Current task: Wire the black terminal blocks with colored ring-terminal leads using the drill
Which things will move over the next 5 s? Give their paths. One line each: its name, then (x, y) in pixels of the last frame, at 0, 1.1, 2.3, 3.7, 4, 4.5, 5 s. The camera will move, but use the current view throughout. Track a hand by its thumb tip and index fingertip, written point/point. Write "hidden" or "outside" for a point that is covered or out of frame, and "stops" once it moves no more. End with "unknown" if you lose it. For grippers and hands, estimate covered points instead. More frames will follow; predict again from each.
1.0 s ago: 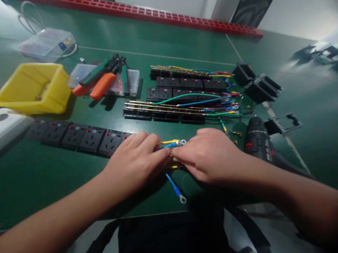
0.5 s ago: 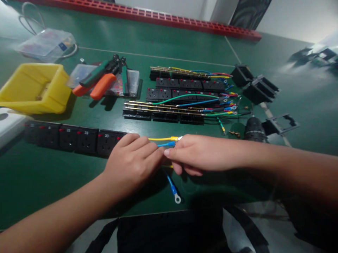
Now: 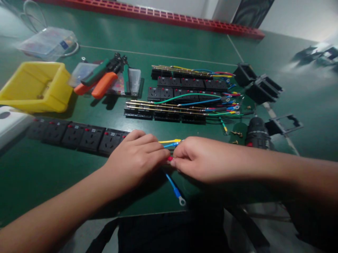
black socket strip with colored leads: (90, 138) (91, 136) (89, 133) (88, 129) stops
left hand: (167, 159)/(167, 156) (167, 155)/(165, 155) (173, 177)/(173, 175) (172, 176)/(179, 174) (172, 181)/(177, 179) (172, 179)/(178, 177) (166, 176)/(177, 172)
right hand: (171, 164)/(187, 175) (177, 157)/(180, 158) (182, 179)/(197, 197) (184, 172)/(189, 197) (188, 186)/(187, 184) (187, 183)/(188, 178) (194, 178)/(192, 154)

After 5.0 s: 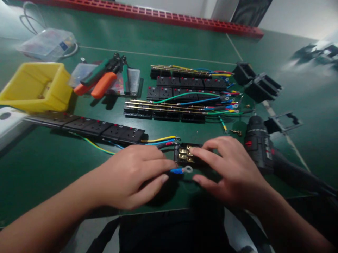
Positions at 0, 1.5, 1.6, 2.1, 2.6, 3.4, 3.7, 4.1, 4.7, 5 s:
black socket strip with colored leads: (88, 127) (90, 131) (89, 132) (90, 132) (91, 134) (93, 133) (93, 133) (90, 134) stops
black terminal block with brass contacts: (192, 154) (193, 151) (194, 149) (192, 148) (191, 149) (186, 156) (184, 157) (185, 155) (188, 154) (189, 153)
left hand: (165, 174)/(176, 170) (144, 135)/(151, 129) (146, 135)/(154, 128) (163, 156)/(165, 147) (160, 151)/(162, 149) (165, 155)/(170, 150) (167, 156)/(171, 150) (162, 153)/(167, 151) (163, 158)/(169, 151) (163, 158)/(169, 151)
right hand: (193, 176)/(191, 153) (195, 160)/(188, 141) (196, 158)/(189, 138) (194, 157)/(186, 138) (193, 158)/(185, 138) (186, 164)/(179, 144) (184, 165)/(177, 145) (188, 164)/(179, 145) (189, 163)/(183, 143) (189, 163)/(184, 143)

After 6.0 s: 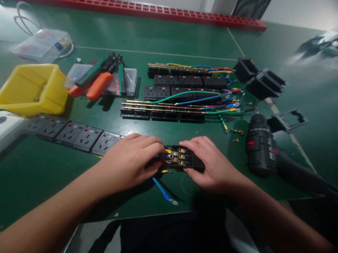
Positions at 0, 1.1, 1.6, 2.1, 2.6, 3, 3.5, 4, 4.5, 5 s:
left hand: (161, 161)/(163, 157) (158, 162)/(156, 159) (158, 161)/(156, 157) (157, 161)/(154, 159) (163, 163)/(165, 161) (164, 160)/(165, 157) (162, 160)/(173, 154) (165, 161)/(165, 160) (162, 161)/(161, 158) (162, 159)/(157, 162)
right hand: (186, 168)/(179, 146) (186, 166)/(179, 147) (186, 167)/(179, 147) (187, 167)/(179, 147) (182, 168)/(175, 148) (182, 169)/(175, 149) (183, 168)/(181, 155) stops

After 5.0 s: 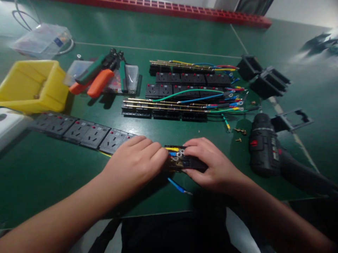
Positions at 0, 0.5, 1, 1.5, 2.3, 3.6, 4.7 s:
left hand: (165, 159)/(159, 161) (163, 161)/(163, 160) (162, 157)/(167, 152) (167, 153)/(165, 152) (168, 159)/(167, 158) (164, 164)/(167, 166) (164, 174)/(165, 174)

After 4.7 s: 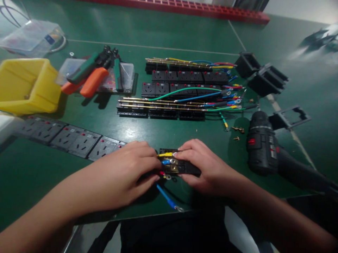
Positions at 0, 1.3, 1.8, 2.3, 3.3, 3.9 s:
left hand: (160, 175)/(161, 175) (158, 167)/(155, 171) (158, 167)/(152, 170) unknown
right hand: (181, 173)/(173, 159) (156, 167)/(167, 168) (158, 171)/(167, 174) (164, 175)/(169, 162) (178, 182)/(172, 152) (180, 180)/(174, 162)

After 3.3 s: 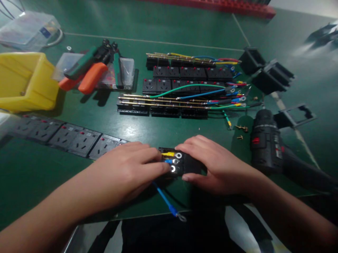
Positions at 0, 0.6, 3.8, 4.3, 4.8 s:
black socket strip with colored leads: (77, 140) (77, 140) (73, 139) (69, 134) (64, 129)
black terminal block with brass contacts: (180, 162) (184, 163) (188, 163) stops
black cordless drill: (267, 144) (267, 144) hidden hidden (311, 110)
small brass screw: (240, 138) (240, 138) (193, 120) hidden hidden
left hand: (159, 171)/(165, 171) (162, 169)/(167, 167) (197, 123)/(197, 123) (135, 171)/(145, 143) (131, 153)/(127, 135)
right hand: (182, 182)/(175, 151) (183, 180)/(177, 161) unknown

